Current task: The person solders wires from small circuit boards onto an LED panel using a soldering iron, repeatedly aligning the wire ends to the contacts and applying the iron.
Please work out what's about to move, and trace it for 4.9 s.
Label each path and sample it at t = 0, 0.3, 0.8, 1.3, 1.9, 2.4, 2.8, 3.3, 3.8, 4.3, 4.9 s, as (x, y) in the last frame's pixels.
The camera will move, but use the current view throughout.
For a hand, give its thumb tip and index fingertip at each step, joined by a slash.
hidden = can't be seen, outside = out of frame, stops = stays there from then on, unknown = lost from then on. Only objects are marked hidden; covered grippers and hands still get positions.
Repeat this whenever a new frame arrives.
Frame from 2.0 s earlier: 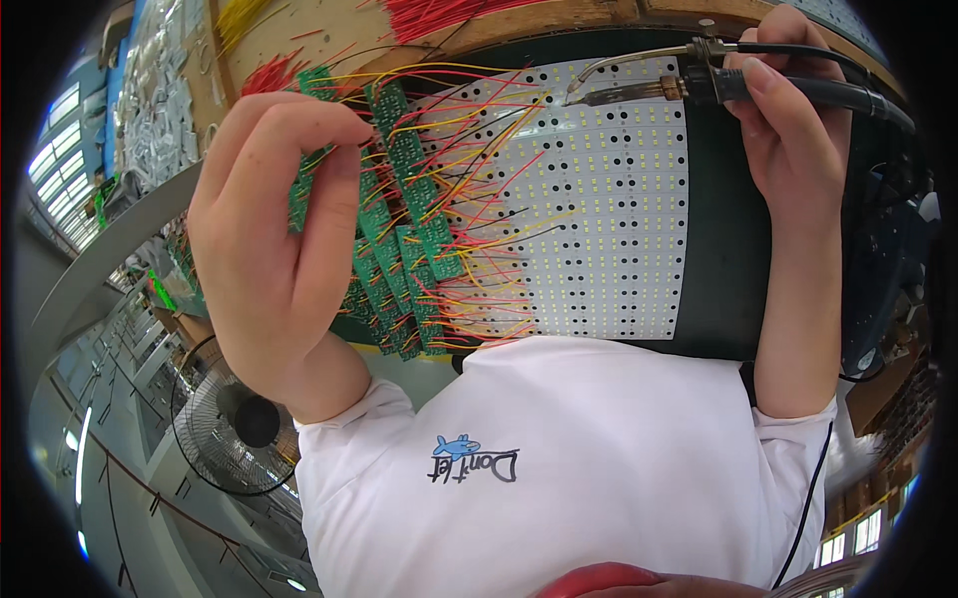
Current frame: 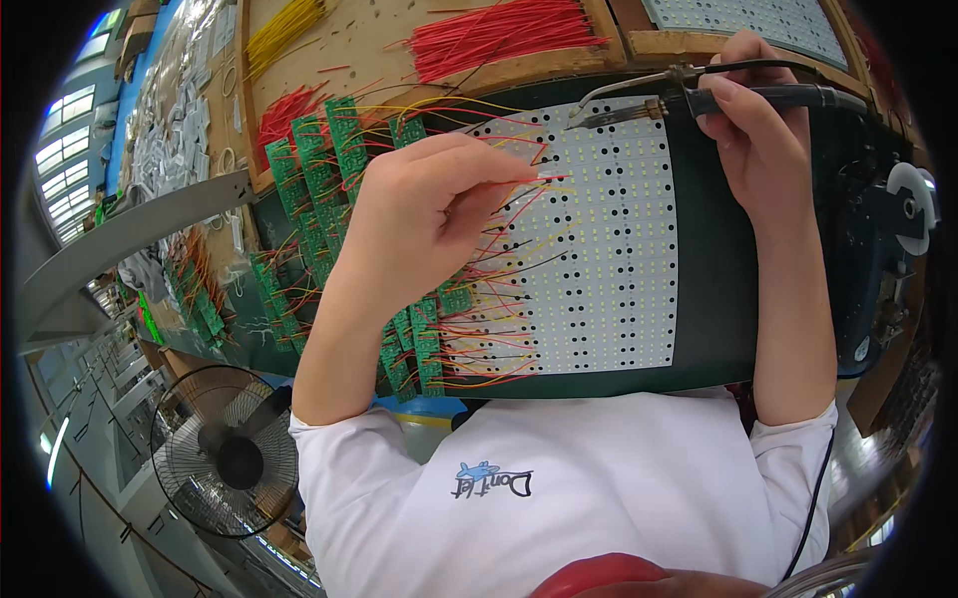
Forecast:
soldering iron with solder feed tube: (696, 103) (693, 133) (696, 150) (705, 149) (695, 149) (686, 146) (708, 142) (716, 153) (691, 161) (684, 159) (732, 145)
left hand: (493, 184)/(507, 174) (500, 177)/(502, 162) (493, 175)/(497, 160) (503, 174)/(506, 159) (509, 168)/(508, 149) (500, 174)/(504, 156) (501, 178)/(504, 159) (534, 179)/(522, 171) (527, 182)/(520, 171) stops
right hand: (720, 84)/(719, 70) (721, 117)/(746, 105) (721, 134)/(748, 118) (735, 137)/(753, 121) (726, 140)/(744, 119) (713, 138)/(735, 118) (740, 138)/(748, 113) (748, 147)/(759, 119) (717, 156)/(740, 128) (711, 158)/(735, 129) (762, 142)/(767, 115)

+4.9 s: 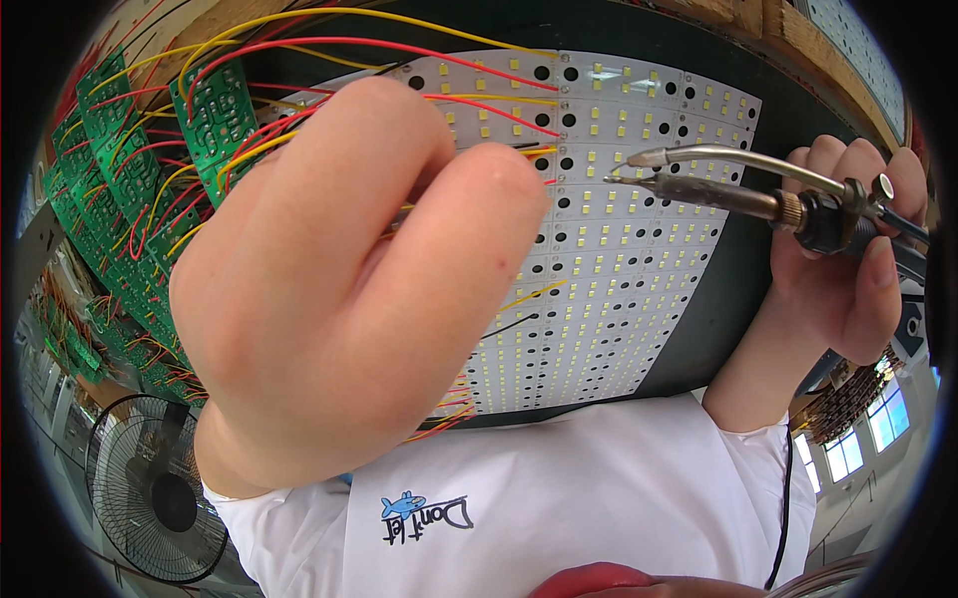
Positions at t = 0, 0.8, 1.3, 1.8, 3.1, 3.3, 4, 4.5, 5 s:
soldering iron with solder feed tube: (820, 218) (806, 166) (804, 163) (785, 150) (794, 145) (804, 158) (781, 227) (782, 217) (757, 213)
green circuit board with wires: (219, 127) (228, 187) (311, 441) (385, 574) (160, 153) (162, 68) (197, 141) (198, 143) (201, 135)
left hand: (492, 197)/(496, 184) (404, 281)/(401, 258) (355, 408)/(267, 380) (359, 597)/(298, 549) (419, 317)/(384, 306) (437, 188)/(420, 163) (447, 219)/(467, 216) (441, 223)/(460, 214) (436, 212)/(460, 203)
right hand: (869, 267)/(874, 217) (875, 220)/(867, 173) (857, 198)/(849, 132) (858, 172)/(847, 132) (858, 165)/(848, 129) (866, 184)/(860, 157) (839, 259)/(860, 238) (845, 250)/(854, 224) (825, 254)/(842, 227)

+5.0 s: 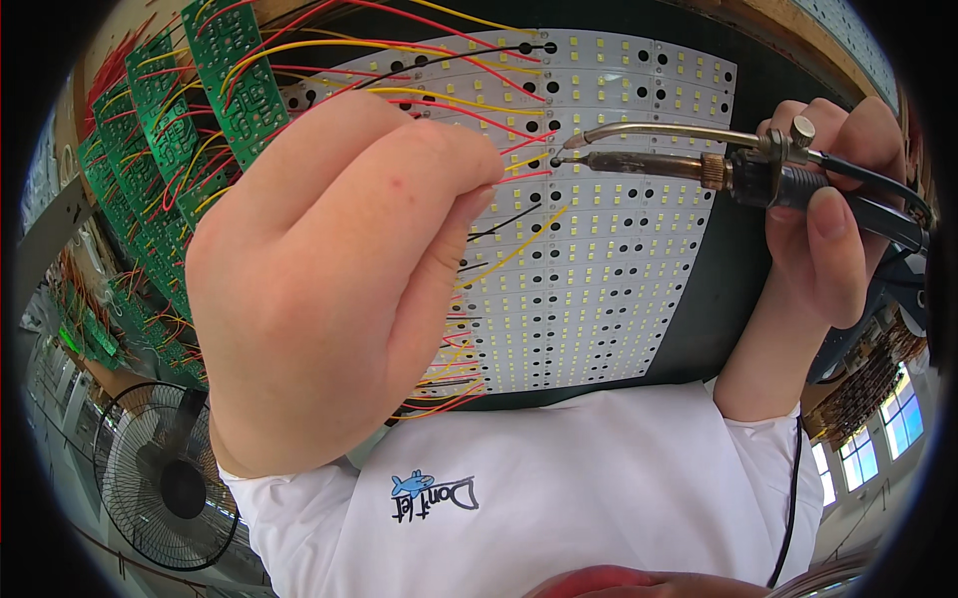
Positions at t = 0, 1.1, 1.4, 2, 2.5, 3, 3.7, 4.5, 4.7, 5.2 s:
soldering iron with solder feed tube: (751, 176) (761, 184) (760, 186) (739, 189) (763, 188) (800, 110) (855, 194) (775, 201) (777, 208) (767, 213)
green circuit board with wires: (244, 97) (242, 95) (241, 103) (236, 100) (239, 109) (253, 241) (253, 241) (278, 168) stops
left hand: (446, 175)/(467, 163) (442, 215)/(462, 198) (457, 177)/(457, 171) (461, 162)/(456, 154) (473, 159)/(476, 149) (314, 301)/(281, 276) (487, 295)/(492, 273) (446, 223)/(492, 192) (430, 209)/(474, 189) (419, 209)/(465, 192)
right hand: (820, 209)/(837, 185) (832, 220)/(845, 184) (824, 216)/(844, 186) (802, 227)/(835, 192) (824, 218)/(835, 187) (869, 164)/(827, 86) (903, 199)/(907, 200) (839, 225)/(850, 191) (833, 244)/(855, 203) (814, 251)/(849, 212)

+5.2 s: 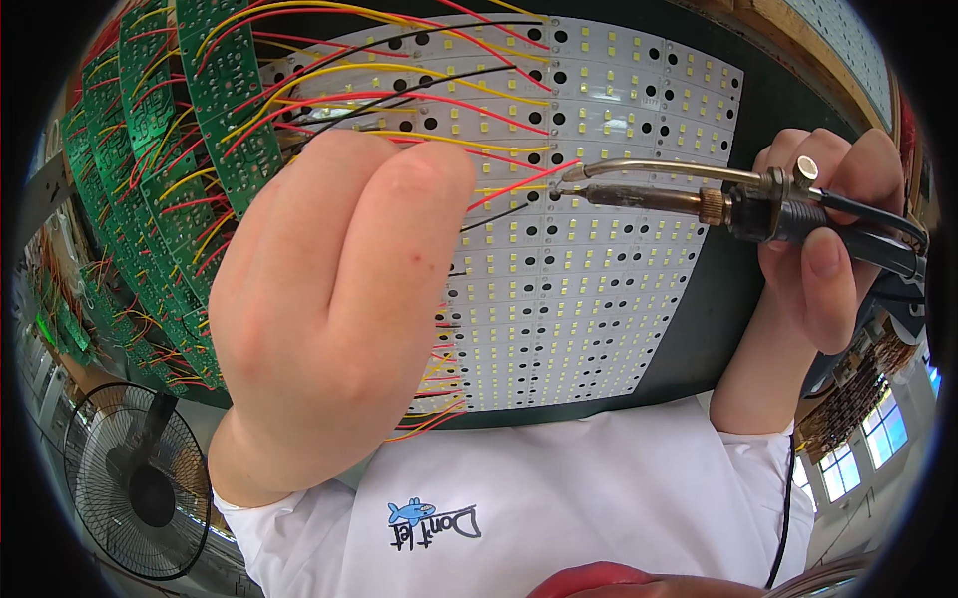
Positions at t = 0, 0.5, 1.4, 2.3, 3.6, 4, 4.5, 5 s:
soldering iron with solder feed tube: (753, 211) (771, 211) (763, 210) (736, 217) (754, 105) (759, 101) (761, 109) (780, 127)
green circuit board with wires: (133, 329) (133, 329) (133, 329) (133, 329) (133, 329) (111, 267) (99, 424) (346, 407)
left hand: (382, 199)/(429, 178) (392, 201)/(429, 181) (476, 231)/(520, 200) (453, 206)/(468, 202) (148, 302)/(131, 284) (118, 286)/(112, 282) (77, 422)/(59, 388) (347, 397)/(281, 347)
right hand: (804, 247)/(838, 209) (832, 245)/(847, 198) (826, 257)/(844, 210) (799, 262)/(830, 213) (799, 111)/(793, 82) (813, 103)/(812, 95) (817, 105)/(822, 116) (844, 124)/(842, 131)

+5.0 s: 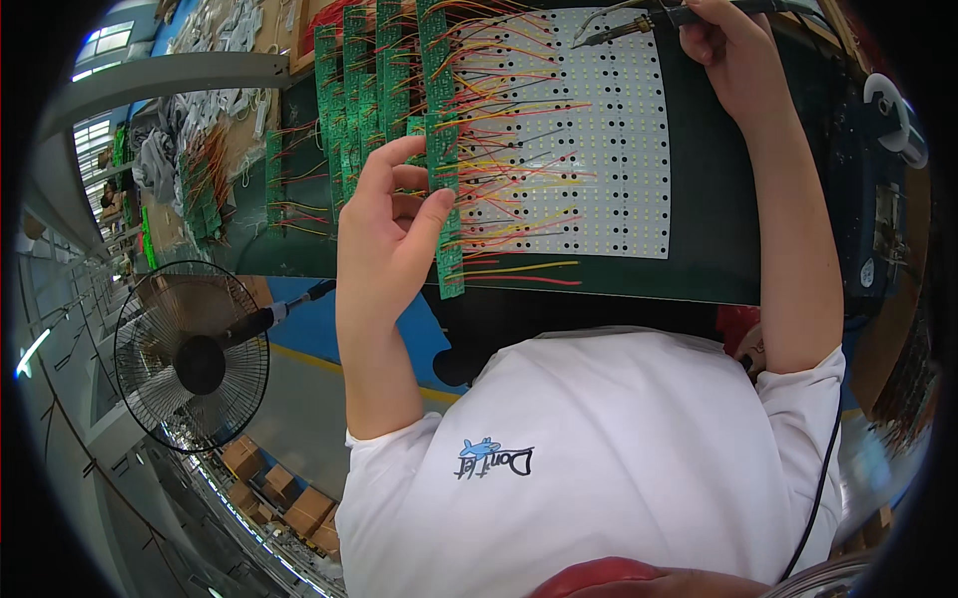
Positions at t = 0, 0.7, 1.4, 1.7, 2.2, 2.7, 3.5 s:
soldering iron with solder feed tube: (666, 18) (677, 25) (694, 63) (699, 81) (696, 82) (686, 83) (704, 79)
green circuit board with wires: (445, 205) (453, 212) (457, 169) (466, 149) stops
left hand: (449, 192)/(422, 146) (530, 111)/(532, 93) (520, 104)/(541, 83) (517, 98)/(539, 75) (512, 100)/(527, 83) stops
right hand: outside/(699, 1) (714, 4)/(715, 2) (731, 42)/(729, 33) (733, 59)/(746, 59) (710, 67)/(735, 57) (709, 65)/(731, 60) (732, 59)/(741, 53)

